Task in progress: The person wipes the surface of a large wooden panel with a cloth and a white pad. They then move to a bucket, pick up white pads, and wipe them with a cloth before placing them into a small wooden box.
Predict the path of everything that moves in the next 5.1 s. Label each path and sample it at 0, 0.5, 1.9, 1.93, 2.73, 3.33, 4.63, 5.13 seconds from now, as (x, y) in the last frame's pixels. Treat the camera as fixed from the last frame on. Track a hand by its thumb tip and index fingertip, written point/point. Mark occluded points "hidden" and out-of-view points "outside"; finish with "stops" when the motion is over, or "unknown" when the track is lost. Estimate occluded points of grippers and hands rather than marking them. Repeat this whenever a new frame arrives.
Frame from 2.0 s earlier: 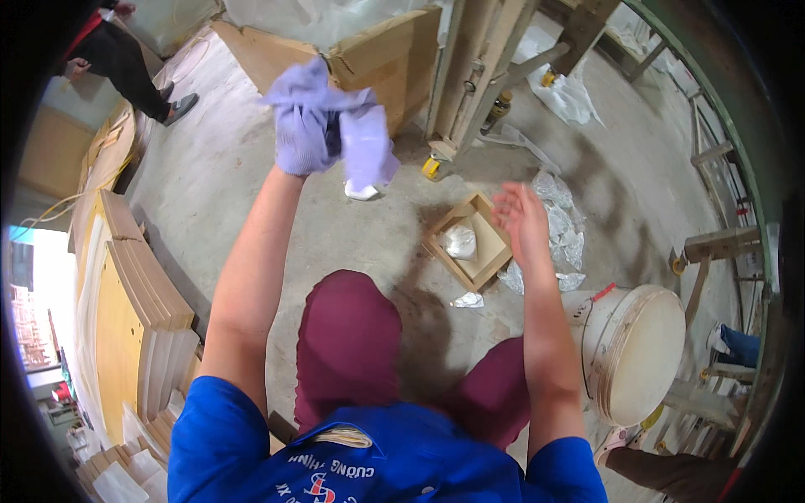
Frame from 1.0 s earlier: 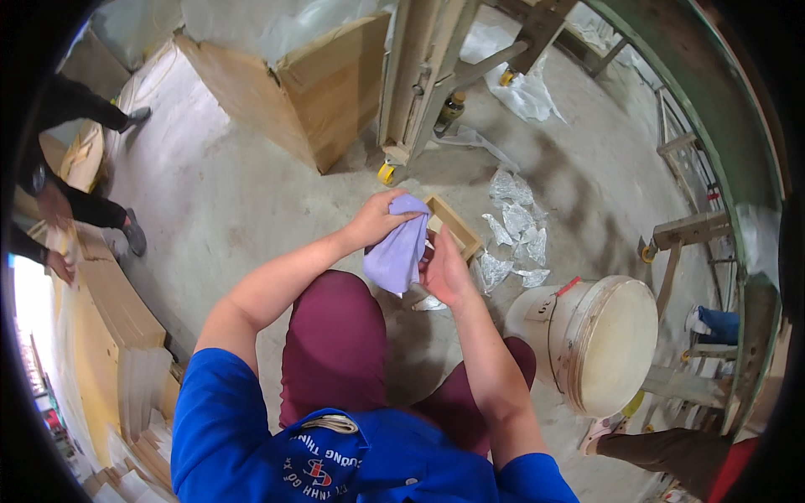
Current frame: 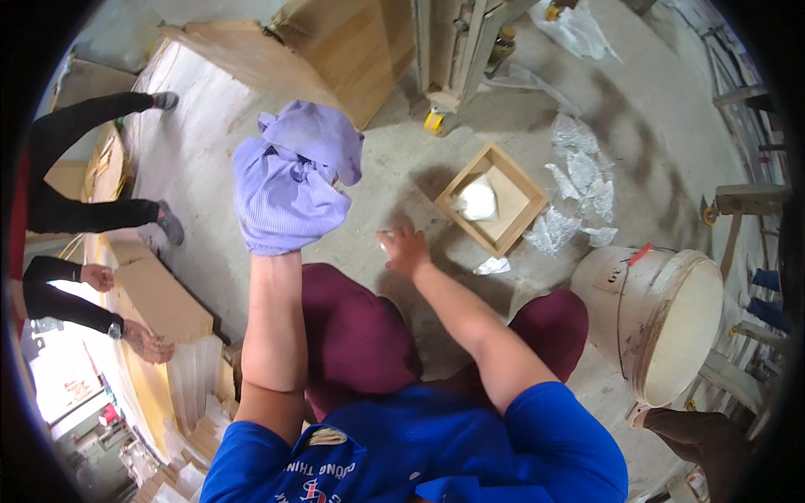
purple cloth: (296, 176) (383, 151) (616, 261) (604, 254) (495, 159) (455, 128) (511, 255) (541, 269)
small white pouch: (386, 244) (520, 217) (501, 230) (501, 230) (501, 230) (501, 230) hidden hidden
small white pouch: hidden hidden (645, 274) (634, 262) (559, 162) (527, 198) (502, 220) (502, 220)
left hand: (315, 151)/(311, 125) (399, 124)/(401, 100) (661, 286)/(672, 242) (648, 269)/(661, 227) (546, 142)/(536, 108) (443, 53)/(471, 89) (538, 224)/(519, 189) (576, 219)/(561, 213)
right hand: (386, 254)/(383, 232) (499, 229)/(506, 207) (666, 294)/(651, 288) (652, 288)/(637, 282) (585, 201)/(576, 229) (527, 206)/(527, 210) (621, 303)/(626, 277) (615, 341)/(615, 312)

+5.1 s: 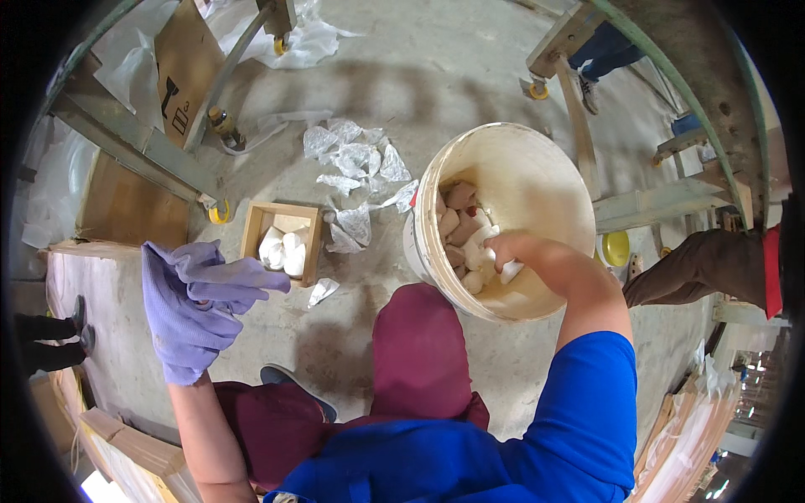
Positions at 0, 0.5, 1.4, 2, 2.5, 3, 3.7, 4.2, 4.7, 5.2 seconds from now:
purple cloth: (199, 302) (303, 289) (219, 286) (261, 284) (258, 278) (346, 244) (234, 272) (240, 250) (223, 324) (236, 316)
small white pouch: (504, 262) (483, 219) (203, 248) (250, 256) (270, 228) stops
small white pouch: hidden hidden (481, 245) (470, 238) (476, 224) (372, 166) (240, 243) hidden hidden hidden
small white pouch: hidden hidden (481, 262) (485, 251) (489, 245) (406, 228) (284, 208) (289, 232) stops
left hand: (188, 257)/(202, 253) (309, 236)/(343, 257) (221, 254)/(221, 228) (247, 239)/(269, 242) (288, 248)/(267, 237) (377, 190)/(362, 146) (246, 237)/(247, 234) (274, 247)/(260, 231) (263, 341)/(231, 290) (275, 336)/(249, 276)
right hand: (496, 275)/(481, 249) (484, 212)/(465, 206) (475, 205)/(485, 207) (460, 267)/(473, 243) (478, 219)/(476, 236) (383, 173)/(353, 173) (262, 222)/(276, 212) (410, 179)/(408, 188) (477, 222)/(480, 220) (480, 229)/(485, 226)

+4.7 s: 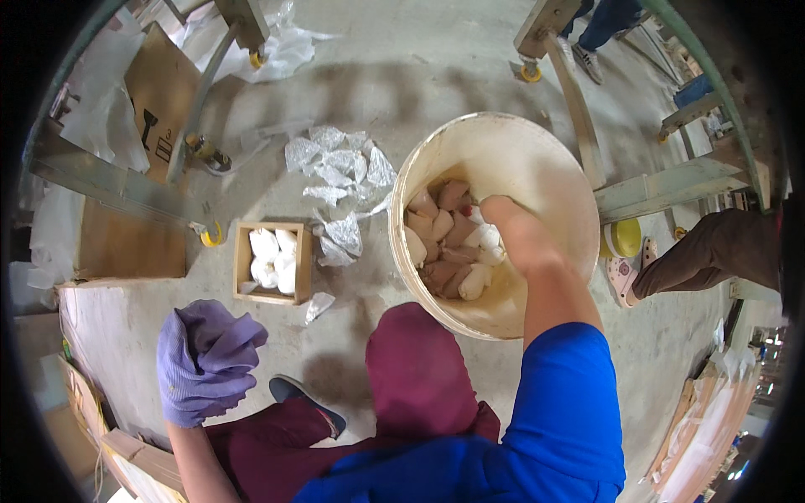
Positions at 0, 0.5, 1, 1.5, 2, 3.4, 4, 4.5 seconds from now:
purple cloth: (205, 356) (216, 348) (278, 265) (240, 261) (145, 272) (140, 348) (149, 336) (215, 288)
large white tied pouch: (485, 236) (479, 234) (499, 210) (211, 279) (209, 258) (266, 280) stops
bunch of white pouches: hidden hidden hidden hidden hidden hidden (501, 237) (523, 177)
left hand: (246, 370)/(210, 322) (256, 365)/(224, 307) (334, 281)/(305, 191) (233, 207)/(243, 194) (126, 247)/(125, 245) (112, 316)/(119, 322) (112, 310)/(122, 301) (269, 267)/(246, 228)
right hand: (479, 217)/(483, 215) (482, 225)/(488, 221) (537, 175)/(534, 201) (283, 208)/(316, 237) (216, 250)/(220, 233) (498, 252)/(479, 242) (502, 249)/(496, 234) (529, 201)/(495, 131)

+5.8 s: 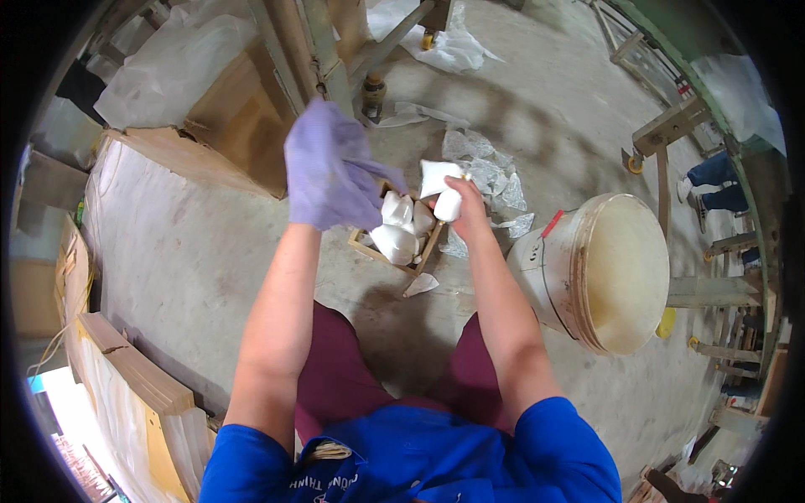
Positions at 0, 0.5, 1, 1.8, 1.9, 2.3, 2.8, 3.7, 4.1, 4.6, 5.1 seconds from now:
purple cloth: (331, 170) (313, 170) (326, 195) (306, 255) (306, 254) (357, 243) (508, 266) (318, 167) (321, 160) (287, 199) (270, 269)
bunch of white pouches: (443, 187) (403, 214) (403, 214) (403, 214) (403, 214) (403, 214) (403, 214) (403, 214) hidden hidden hidden
bunch of white pouches: hidden hidden (570, 306) (574, 305) (575, 305) (577, 304) (556, 236) (435, 204) (432, 208) (402, 212) (402, 212)
left hand: (369, 141)/(351, 125) (289, 112)/(304, 128) (354, 187)/(346, 143) (303, 218)/(317, 205) (303, 222)/(314, 201) (381, 228)/(370, 185) (540, 281)/(545, 207) (366, 140)/(358, 143) (352, 141)/(342, 131) (271, 132)/(304, 138) (242, 191)/(282, 203)
right hand: (444, 177)/(439, 171) (437, 202)/(439, 191) (586, 299)/(585, 293) (543, 327)/(545, 308) (545, 325)/(548, 308) (582, 301)/(571, 306) (578, 234)/(552, 208) (434, 198)/(442, 192) (429, 210)/(427, 189) (587, 269)/(592, 272) (517, 277)/(520, 261)

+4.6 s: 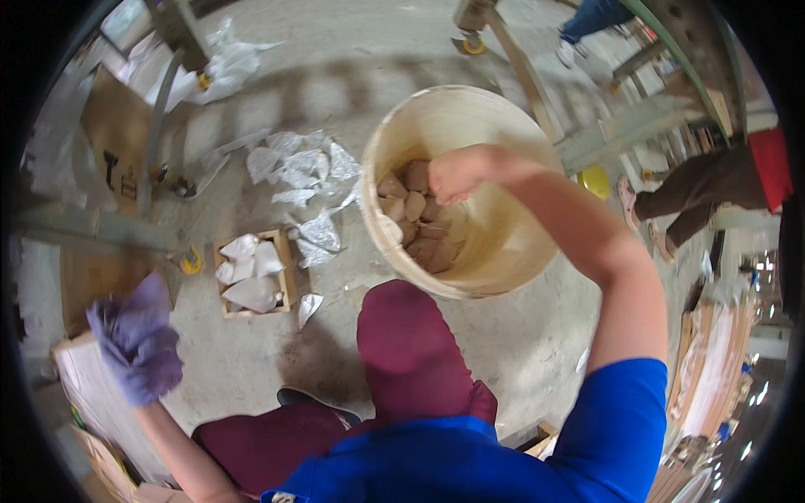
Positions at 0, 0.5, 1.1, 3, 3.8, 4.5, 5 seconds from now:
purple cloth: (138, 340) (150, 400) (198, 311) (143, 326) (160, 379) (295, 333) (296, 351)
small white pouch: (391, 230) (383, 229) (447, 156) (231, 296) (260, 258) stops
left hand: (100, 308)/(120, 291) (104, 366)/(127, 354) (191, 249)/(212, 237) (153, 299)/(144, 286) (153, 350)/(155, 333) (320, 334)/(283, 291) (340, 357)/(302, 304)
right hand: (440, 203)/(452, 201) (390, 249)/(386, 229) (460, 158)/(442, 158) (246, 299)/(233, 296) (411, 218)/(397, 208) (430, 221)/(418, 214) (415, 227)/(395, 210)

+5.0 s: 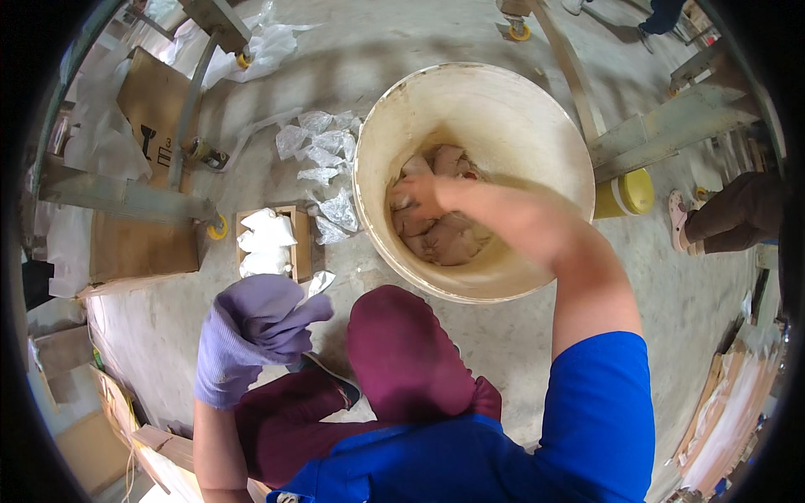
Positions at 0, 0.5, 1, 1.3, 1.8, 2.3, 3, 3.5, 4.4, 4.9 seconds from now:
purple cloth: (255, 333) (253, 322) (257, 307) (255, 311) (247, 323) (242, 322) (244, 245) (231, 239) (216, 226) (214, 208)
pale pink tied pouch: hidden hidden hidden (464, 175) (464, 175) (472, 185) (455, 137) (249, 185) (212, 207) (230, 196)
left hand: (294, 346)/(270, 289) (294, 336)/(282, 286) (287, 322)/(277, 273) (294, 327)/(285, 272) (283, 332)/(273, 286) (279, 336)/(266, 288) (304, 223)/(282, 202) (222, 189)/(233, 165) (182, 174)/(199, 176) (192, 175)/(222, 167)
right hand: (423, 215)/(405, 196) (453, 187)/(452, 176) (457, 210)/(455, 204) (441, 210)/(431, 207) (439, 231)/(438, 222) (448, 178)/(448, 173) (522, 101)/(520, 119) (266, 163)/(280, 167) (234, 223)/(240, 216) (240, 206)/(249, 184)

